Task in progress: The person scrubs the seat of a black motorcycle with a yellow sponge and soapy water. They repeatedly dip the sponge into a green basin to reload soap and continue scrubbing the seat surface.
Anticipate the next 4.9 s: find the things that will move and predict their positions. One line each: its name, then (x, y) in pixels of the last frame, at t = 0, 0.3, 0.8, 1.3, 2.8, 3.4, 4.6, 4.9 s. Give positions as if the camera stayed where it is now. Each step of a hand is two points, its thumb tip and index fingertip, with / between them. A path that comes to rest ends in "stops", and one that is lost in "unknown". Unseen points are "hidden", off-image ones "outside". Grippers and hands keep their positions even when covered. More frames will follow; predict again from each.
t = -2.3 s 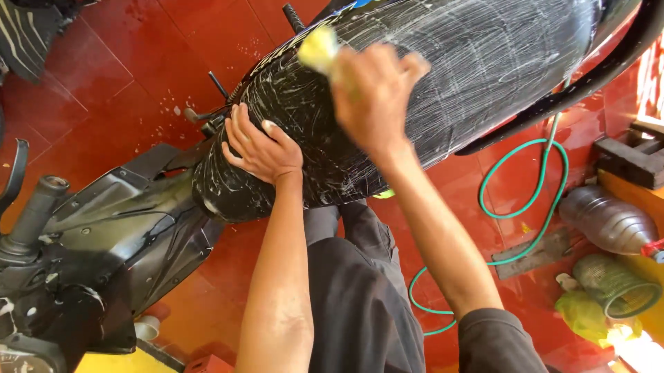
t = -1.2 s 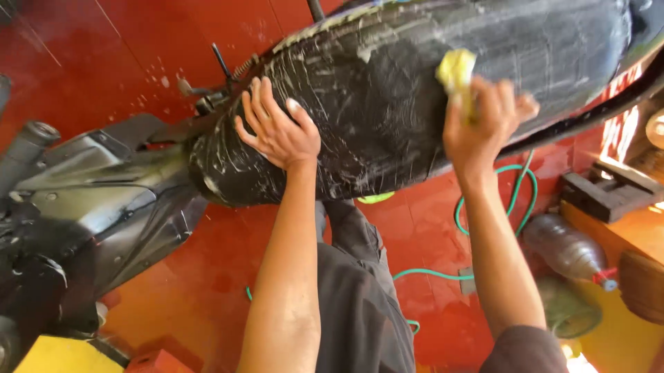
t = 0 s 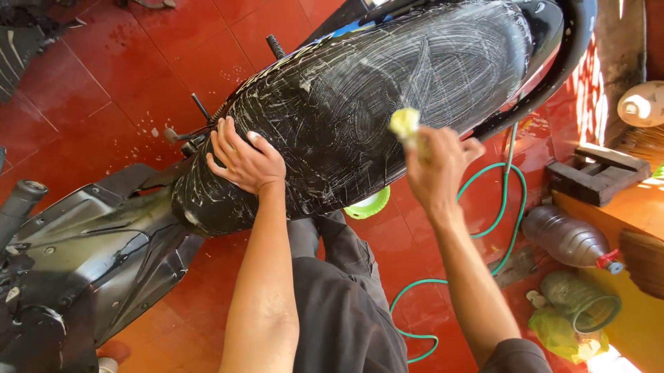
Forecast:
yellow sponge: (408, 127) (544, 23) (313, 152) (305, 168) outside (369, 266) (397, 135) (408, 191)
left hand: (248, 133)/(229, 117) (247, 133)/(230, 118) (251, 135)/(231, 119) (257, 128)/(230, 118) outside (359, 271)/(357, 259) (386, 165)/(385, 155) (399, 168)/(413, 172)
right hand: (413, 136)/(417, 130) (543, 39)/(552, 41) (344, 156)/(344, 145) (323, 179)/(332, 173) outside/(306, 371) (381, 269)/(381, 262) (398, 141)/(398, 137) (407, 190)/(415, 189)

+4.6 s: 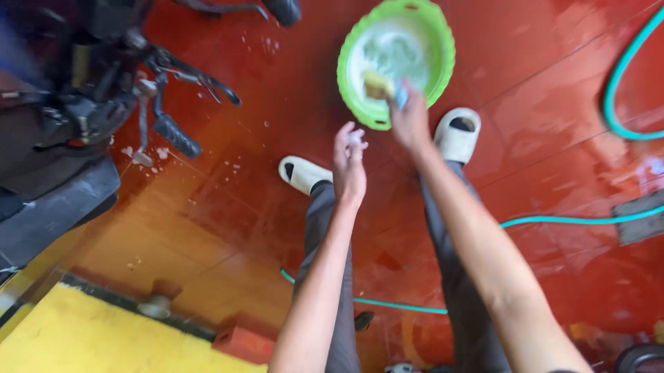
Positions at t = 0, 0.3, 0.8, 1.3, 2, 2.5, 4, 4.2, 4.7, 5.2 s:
yellow sponge: (384, 89) (394, 187) (401, 163) (393, 139) (179, 9) hidden hidden hidden hidden hidden
left hand: (353, 142)/(359, 126) (382, 146)/(406, 153) (390, 177)/(386, 158) (133, 7)/outside outside outside outside outside outside outside
right hand: (387, 99)/(386, 92) (386, 186)/(401, 184) (396, 164)/(408, 162) (389, 150)/(405, 120) (163, 10)/outside (174, 67)/(213, 49) unknown

